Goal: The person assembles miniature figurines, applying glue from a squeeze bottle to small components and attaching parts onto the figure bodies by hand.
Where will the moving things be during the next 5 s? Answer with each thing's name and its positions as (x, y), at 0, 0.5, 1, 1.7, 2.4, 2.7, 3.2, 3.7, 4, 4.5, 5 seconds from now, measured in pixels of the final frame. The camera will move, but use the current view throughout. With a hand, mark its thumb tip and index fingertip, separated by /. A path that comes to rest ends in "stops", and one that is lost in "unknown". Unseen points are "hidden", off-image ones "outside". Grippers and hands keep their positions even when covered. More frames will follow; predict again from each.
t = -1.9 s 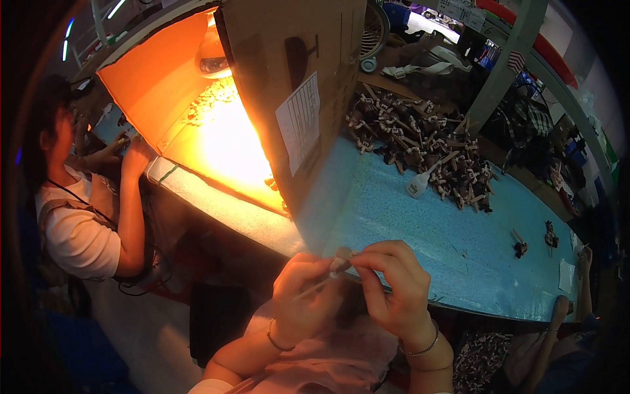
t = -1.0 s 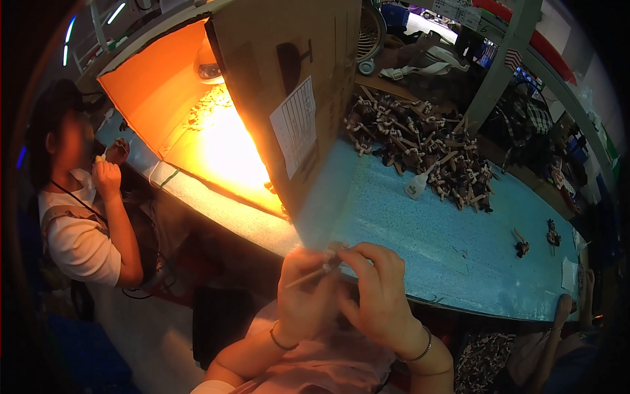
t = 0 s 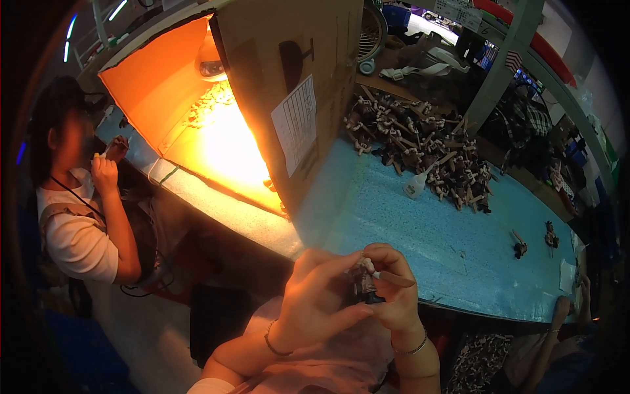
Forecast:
miniature figurine with sword: (366, 281) (375, 274) (360, 277) (420, 270) (525, 255) stops
white glue squeeze bottle: (416, 184) (416, 184) (416, 184) (416, 184) (400, 215) (392, 229) (369, 220) (388, 238) (422, 231) (420, 243) (432, 262)
heap of miniature figurines: (419, 147) (419, 147) (419, 147) (419, 147) (418, 145) (408, 153) (386, 145) (391, 149) (392, 149) (400, 161) (400, 161)
left hand: (372, 316)/(354, 256) (368, 313)/(346, 252) (358, 311)/(326, 251) (372, 297)/(375, 260) (423, 200)/(421, 183) (400, 238)/(396, 223) (376, 230)/(378, 211) (396, 249)/(400, 229) (427, 248)/(431, 229) (401, 262)/(411, 228) (338, 196)/(331, 181)
right hand: (355, 312)/(368, 255) (373, 304)/(367, 246) (365, 303)/(357, 252) (414, 289)/(427, 253) (474, 177)/(488, 169) (419, 192)/(438, 174) (434, 172)/(443, 159) (471, 162)/(474, 158) (445, 183)/(452, 176) (429, 250)/(441, 224) (417, 264)/(424, 250)

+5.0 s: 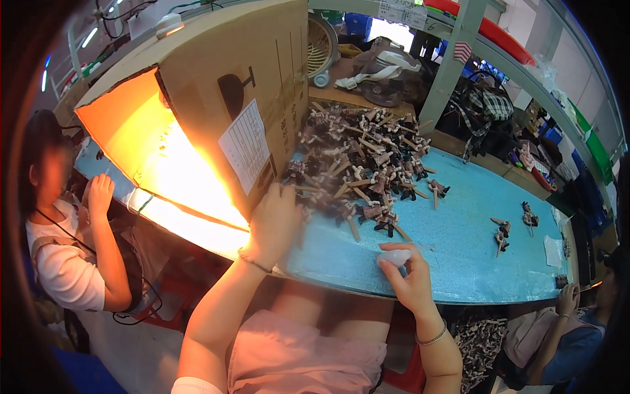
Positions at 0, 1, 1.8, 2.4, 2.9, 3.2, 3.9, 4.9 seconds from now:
white glue squeeze bottle: (396, 258) (417, 254) (406, 330) (397, 329) (403, 336) (399, 335) (396, 331) (402, 320)
miniature figurine with sword: hidden (293, 263) (306, 282) (305, 284) stops
left hand: (299, 207)/(291, 193) (291, 272)/(285, 253) (305, 287)/(285, 284) (304, 291)/(284, 290) (301, 289)/(280, 288) (298, 288)/(279, 286) (301, 296)/(283, 280) (306, 301)/(282, 283)
right hand: (384, 262)/(389, 249) (430, 266)/(419, 247) (382, 370)/(419, 318) (364, 362)/(400, 319) (372, 369)/(403, 325) (374, 362)/(403, 324) (367, 374)/(401, 319) (376, 367)/(411, 310)

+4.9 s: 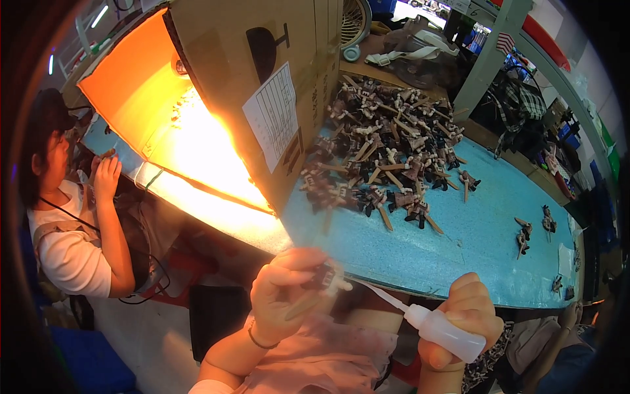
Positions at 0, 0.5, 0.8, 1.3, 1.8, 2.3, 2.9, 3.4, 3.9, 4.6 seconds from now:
white glue squeeze bottle: (445, 333) (440, 331) (456, 318) (470, 205) (460, 206) stops
miniature figurine with sword: (328, 278) (328, 278) (330, 275) (308, 274) (223, 261) (206, 257) (292, 280) (326, 291) (316, 279) (326, 265)
small beige figurine part: hidden hidden hidden hidden hidden hidden (305, 259) (335, 282) (326, 272) (334, 254)
left hand: (332, 297)/(307, 277) (331, 294)/(308, 277) (329, 292)/(307, 275) (309, 283)/(291, 269) (234, 271)/(213, 262) (208, 266)/(200, 257) (278, 300)/(283, 277) (309, 312)/(315, 290) (321, 299)/(303, 278) (328, 283)/(308, 264)
right hand: (411, 381)/(452, 319) (401, 371)/(446, 317) (441, 348)/(459, 301) (461, 211)/(468, 205) (370, 260)/(375, 244) (252, 180)/(256, 178) (316, 261)/(313, 252) (339, 294)/(342, 277) (344, 287)/(347, 272) (348, 272)/(350, 261)

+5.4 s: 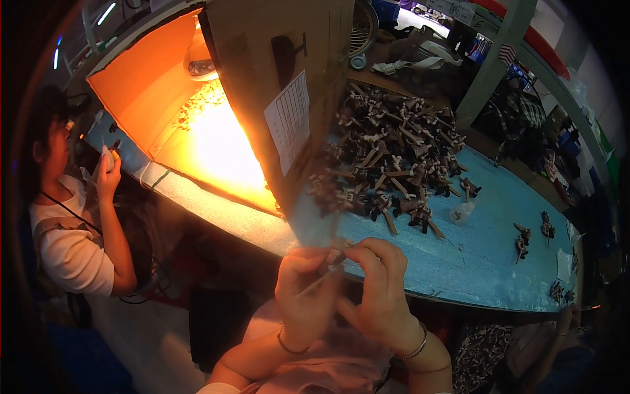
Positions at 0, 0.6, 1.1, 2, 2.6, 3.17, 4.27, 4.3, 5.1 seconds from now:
white glue squeeze bottle: (462, 212) (462, 212) (462, 212) (462, 212) (462, 212) (462, 212) (463, 213) (465, 213) (441, 247)
miniature figurine with sword: (334, 259) (374, 294) (370, 285) (381, 278) (384, 280) (367, 303) (520, 239) stops
left hand: (339, 273)/(320, 263) (374, 320)/(363, 260) (372, 315)/(359, 249) (373, 312)/(341, 256) (369, 318)/(347, 271) (363, 312)/(342, 289) (365, 219)/(360, 190) (365, 222)/(363, 192) (340, 222)/(338, 203)
right hand: (342, 281)/(351, 251) (354, 318)/(372, 261) (349, 317)/(364, 252) (387, 294)/(369, 245) (378, 308)/(369, 249) (357, 327)/(364, 318) (456, 221)/(467, 207) (453, 219)/(464, 207) (426, 257)/(435, 245)

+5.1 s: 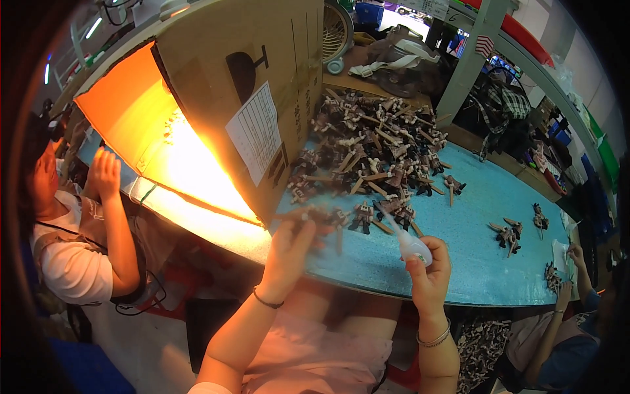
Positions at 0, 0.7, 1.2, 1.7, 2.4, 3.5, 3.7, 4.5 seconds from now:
white glue squeeze bottle: (413, 248) (446, 335) (433, 338) (428, 339) (428, 344) (430, 336) stops
miniature figurine with sword: (307, 221) (330, 280) (329, 281) (328, 280) (327, 280) (323, 280) (325, 282) (330, 283)
left hand: (315, 228)/(313, 209) (329, 282)/(311, 279) (329, 281)/(309, 283) (325, 280)/(309, 280) (332, 285)/(307, 279) (322, 296)/(303, 277) (322, 297)/(305, 277) (325, 294)/(309, 276)
right hand: (405, 258)/(415, 245) (425, 373)/(457, 321) (405, 371)/(436, 327) (396, 379)/(432, 329) (402, 382)/(434, 333) (408, 374)/(437, 325) (411, 374)/(446, 323) (408, 374)/(445, 325)

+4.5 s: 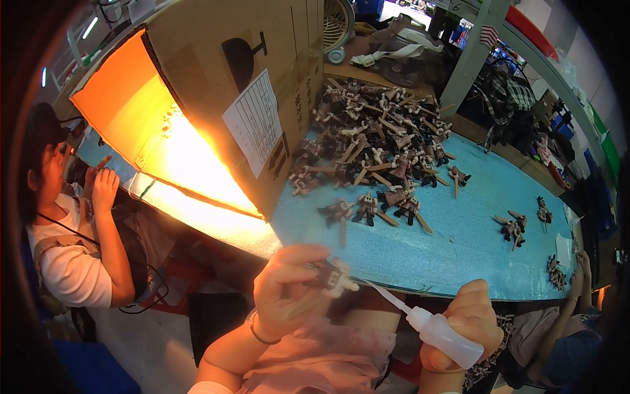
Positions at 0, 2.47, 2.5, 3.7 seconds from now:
white glue squeeze bottle: (445, 336) hidden hidden (449, 201)
miniature figurine with sword: (335, 278) (184, 275) (186, 275) (319, 295)
left hand: (330, 289)/(313, 271) (192, 284)/(174, 275) (194, 284)/(176, 275) (307, 319)/(315, 288)
right hand: (415, 372)/(452, 322) (249, 159)/(258, 158) (247, 158)/(256, 157) (338, 292)/(332, 279)

